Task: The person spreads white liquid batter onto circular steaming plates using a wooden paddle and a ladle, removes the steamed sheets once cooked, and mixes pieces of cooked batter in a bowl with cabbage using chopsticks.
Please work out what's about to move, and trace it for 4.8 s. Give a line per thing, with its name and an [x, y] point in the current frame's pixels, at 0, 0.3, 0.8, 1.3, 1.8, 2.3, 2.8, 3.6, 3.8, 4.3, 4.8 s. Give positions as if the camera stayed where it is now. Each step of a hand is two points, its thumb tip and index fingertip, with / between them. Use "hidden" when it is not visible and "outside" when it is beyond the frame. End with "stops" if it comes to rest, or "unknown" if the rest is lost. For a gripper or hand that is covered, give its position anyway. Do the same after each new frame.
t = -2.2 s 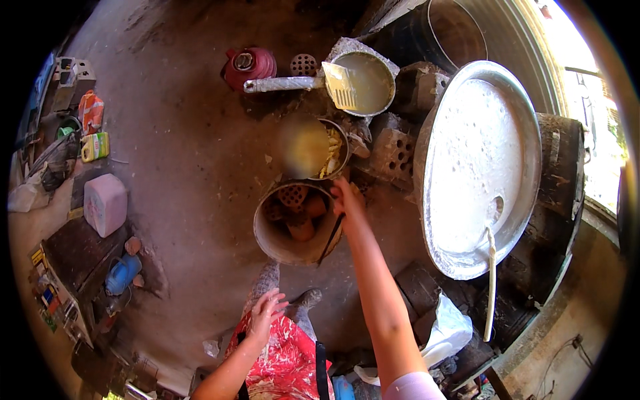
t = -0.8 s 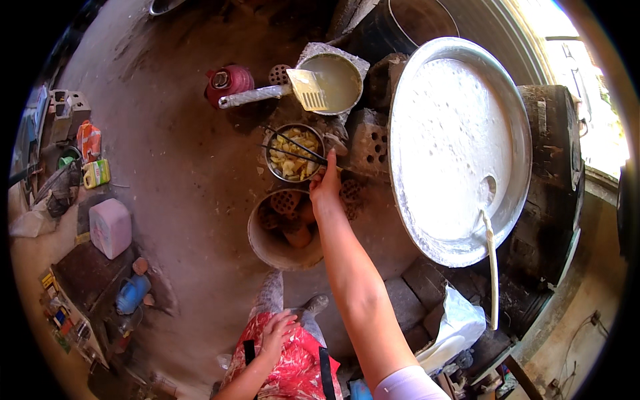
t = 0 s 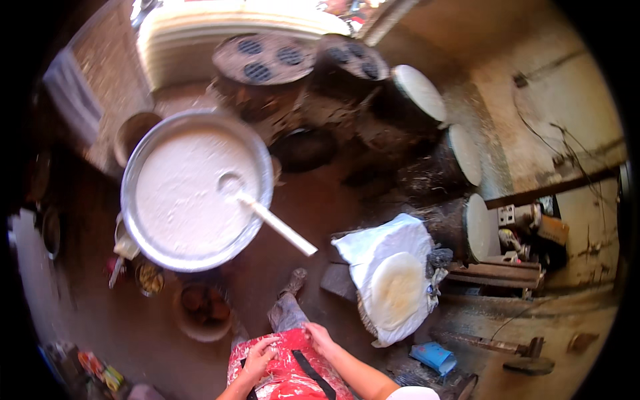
round cooked batter sheet: [464, 154] [464, 154] [464, 154] [464, 154] [464, 154] [453, 152] [481, 141] [508, 143] [521, 176] [435, 295] [400, 300]
left hand: [277, 351]/[279, 340] [373, 300]/[376, 289] [407, 256]/[406, 256] [388, 168]/[386, 170] [285, 166]/[283, 164] [306, 182]/[303, 181] [308, 175]/[305, 174] [482, 132]/[489, 129] [500, 160]/[510, 160] [424, 265]/[426, 273] [381, 266]/[380, 272]
right hand: [303, 323]/[301, 326] [347, 292]/[344, 294] [437, 264]/[432, 261] [456, 144]/[455, 145] [464, 146]/[467, 146] [462, 148]/[462, 146] [484, 147]/[485, 148] [517, 174]/[519, 175] [533, 214]/[535, 215] [413, 328]/[419, 325] [366, 303]/[374, 307]

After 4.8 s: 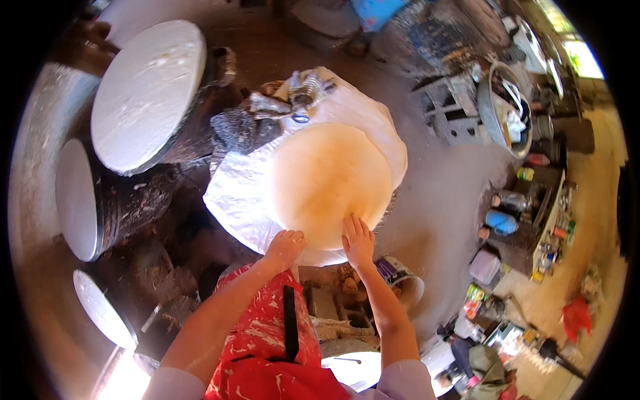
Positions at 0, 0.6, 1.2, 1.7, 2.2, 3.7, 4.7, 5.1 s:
long-handled ladle: [313, 376] [313, 376] [313, 376] [306, 371] outside [325, 382] [338, 396] [335, 391]
long flat wooden paddle: hidden hidden [283, 352] [280, 321] [269, 347] [298, 387] outside outside
round cooked batter sheet: [330, 184] [304, 199] stops
left hand: [296, 248]/[303, 242] [234, 345]/[225, 340] [343, 344]/[345, 337] [312, 352]/[306, 347] [342, 383]/[341, 381] [320, 365]/[315, 358] [338, 386]/[336, 378] [338, 378]/[335, 371]
right hand: [347, 236]/[348, 220] [209, 256]/[197, 251] [261, 347]/[262, 342] [283, 319]/[279, 310] [261, 332]/[264, 327] [286, 370]/[285, 371] [273, 397]/outside [271, 397]/outside

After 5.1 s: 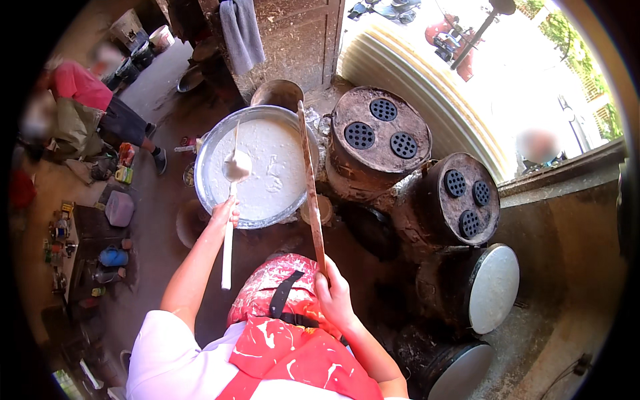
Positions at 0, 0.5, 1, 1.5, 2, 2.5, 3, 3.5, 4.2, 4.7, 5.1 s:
long-handled ladle: [231, 212] [215, 203] [249, 228] [419, 307] [453, 398] outside [452, 390] [460, 392] [476, 372] [476, 366] [475, 361]
long flat wooden paddle: [313, 195] [357, 214] [358, 247] [412, 378] outside outside outside outside outside outside [476, 393]
left hand: [232, 196]/[239, 202] [217, 185]/[229, 189] [254, 208]/[264, 215] [433, 316]/[422, 317] outside outside outside outside [476, 383]/[481, 379] [476, 376]/[481, 371] [478, 370]/[480, 365]
right hand: [321, 277]/[321, 257] [345, 294]/[345, 279] [347, 304]/[349, 295] [356, 387]/[366, 385] outside outside outside [427, 395]/[424, 399] [441, 392]/[438, 394] [438, 399]/outside [455, 387]/[454, 390]

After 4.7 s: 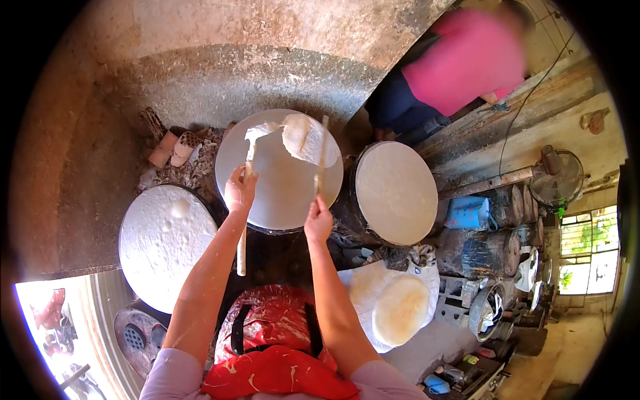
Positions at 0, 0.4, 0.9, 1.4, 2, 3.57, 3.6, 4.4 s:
long-handled ladle: [246, 190] [241, 201] [235, 207] [235, 217] [235, 240] [242, 285] [241, 285] [221, 289]
long flat wooden paddle: [322, 162] [278, 153] [282, 157] [294, 155] [298, 143] [300, 202] [315, 191] [246, 243]
left hand: [257, 176]/[248, 168] [248, 182]/[242, 177] [241, 193]/[234, 189] [239, 202]/[234, 201] [229, 220]/[232, 225] [244, 270]/[243, 270] [245, 270]/[244, 270] [217, 281]/[226, 270]
right hand: [314, 202]/[318, 194] [287, 193]/[291, 185] [302, 196]/[303, 188] [317, 187]/[317, 179] [323, 160]/[321, 154] [348, 208]/[343, 201] [350, 208]/[346, 201] [250, 259]/[243, 261]

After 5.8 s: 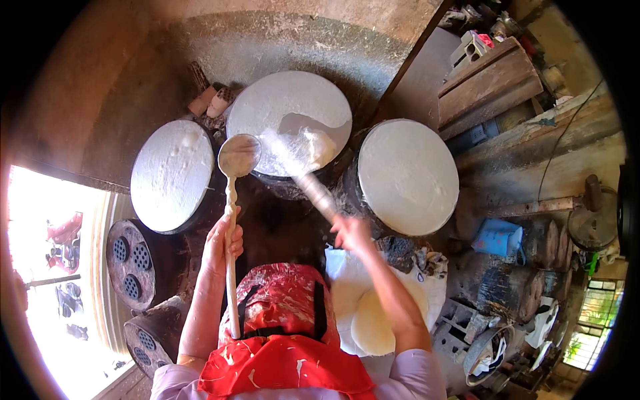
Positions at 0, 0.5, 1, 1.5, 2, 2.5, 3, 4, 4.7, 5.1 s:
long-handled ladle: [231, 230] [234, 228] [221, 221] [206, 213] [214, 213] [211, 223] [225, 187] [231, 147] [211, 209] [179, 246]
long flat wooden paddle: [305, 180] [338, 176] [346, 155] [346, 135] [318, 147] [348, 152] [324, 133] [294, 200] [234, 181] [302, 178]
left hand: [227, 216]/[239, 209] [231, 216]/[244, 211] [217, 213]/[232, 207] [199, 211]/[216, 202] [205, 208]/[225, 199] [203, 212]/[221, 203] [226, 170]/[238, 169] [233, 116]/[248, 115] [208, 182]/[221, 178] [171, 228]/[187, 215]
right hand: [342, 216]/[341, 229] [360, 218]/[357, 232] [356, 185]/[351, 199] [350, 176]/[353, 164] [329, 179]/[333, 170] [340, 191]/[346, 183] [343, 170]/[344, 162] [305, 246]/[310, 232] [264, 229]/[263, 214] [314, 228]/[316, 215]

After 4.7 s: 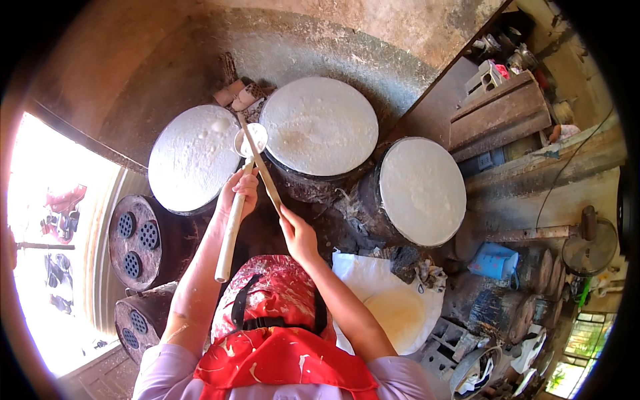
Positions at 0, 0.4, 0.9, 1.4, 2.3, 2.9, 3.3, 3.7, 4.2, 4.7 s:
long-handled ladle: [239, 195] [207, 225] [187, 296] [160, 302] [162, 281] [249, 240] [297, 233] [310, 234] [291, 251] [277, 265]
long flat wooden paddle: [264, 172] [328, 179] [242, 217] [226, 244] [214, 207] [245, 242] [293, 236] [306, 240] [288, 254] [275, 264]
left hand: [240, 168]/[255, 166] [200, 205]/[221, 194] [180, 285]/[194, 278] [155, 294]/[166, 288] [156, 276]/[169, 271] [247, 244]/[259, 233] [293, 235]/[304, 228] [306, 236]/[315, 229] [290, 252]/[298, 243] [278, 265]/[287, 258]
right hand: [286, 223]/[288, 208] [333, 228]/[336, 216] [279, 258]/[278, 242] [262, 283]/[257, 267] [234, 273]/[240, 252] [321, 274]/[321, 261] [417, 279]/[426, 274] [416, 288]/[423, 281] [425, 266]/[433, 263] [447, 229]/[446, 234]

